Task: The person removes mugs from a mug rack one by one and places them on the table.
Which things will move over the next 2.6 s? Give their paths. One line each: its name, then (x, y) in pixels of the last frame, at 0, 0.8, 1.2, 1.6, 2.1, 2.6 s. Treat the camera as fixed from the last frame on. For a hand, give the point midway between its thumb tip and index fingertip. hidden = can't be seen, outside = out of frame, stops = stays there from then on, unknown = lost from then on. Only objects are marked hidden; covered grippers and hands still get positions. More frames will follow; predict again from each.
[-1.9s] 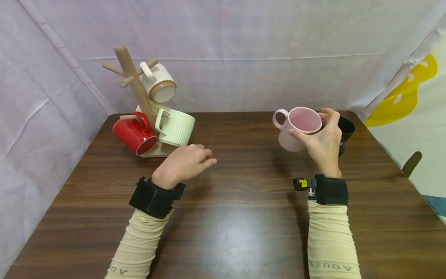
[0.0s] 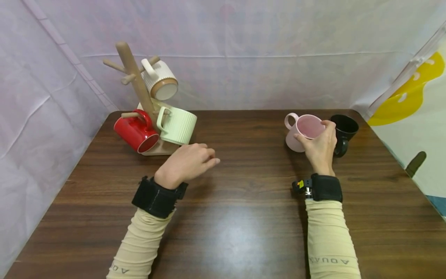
right hand: (306, 129) (306, 129) (308, 128) (308, 128) (321, 122) (295, 130)

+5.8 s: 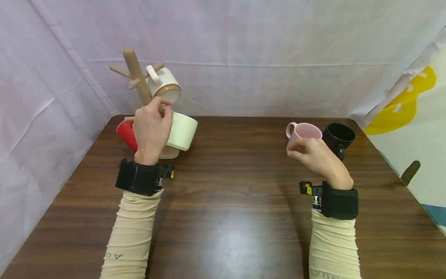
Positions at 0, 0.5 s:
left hand: (166, 104) (160, 88)

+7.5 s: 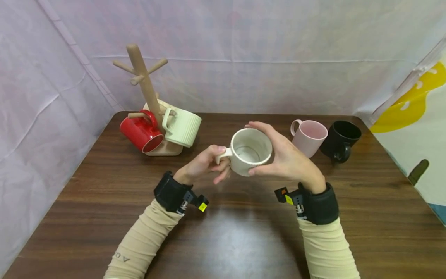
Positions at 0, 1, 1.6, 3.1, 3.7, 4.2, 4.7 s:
white ribbed mug with tan base: (250, 152) (253, 149) (257, 146) (265, 141) (274, 133) stops
left hand: (217, 159) (225, 154) (218, 157) (206, 151) (209, 152) stops
right hand: (247, 148) (249, 148) (253, 147) (262, 139) (271, 128) (272, 128) (273, 131)

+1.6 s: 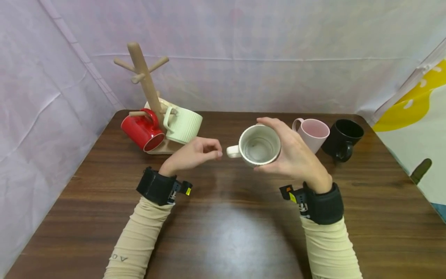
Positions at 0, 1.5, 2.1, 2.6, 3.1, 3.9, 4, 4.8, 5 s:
white ribbed mug with tan base: (259, 146) (267, 140) (276, 132) (276, 132) (276, 133) (276, 139) stops
left hand: (219, 156) (207, 150) stops
right hand: (255, 146) (264, 138) (273, 127) (274, 127) (274, 130) (275, 136) stops

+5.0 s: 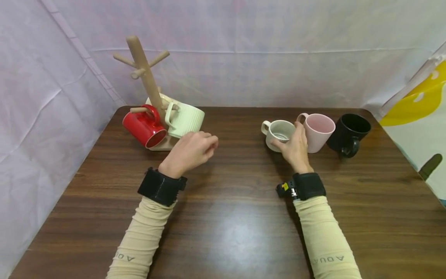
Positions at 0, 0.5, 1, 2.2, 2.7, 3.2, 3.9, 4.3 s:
left hand: (211, 148) (212, 148) (210, 147) (203, 152) (183, 134) (154, 125) (139, 128) (134, 133)
right hand: (281, 132) (284, 133) (288, 127) (280, 144) (278, 144) stops

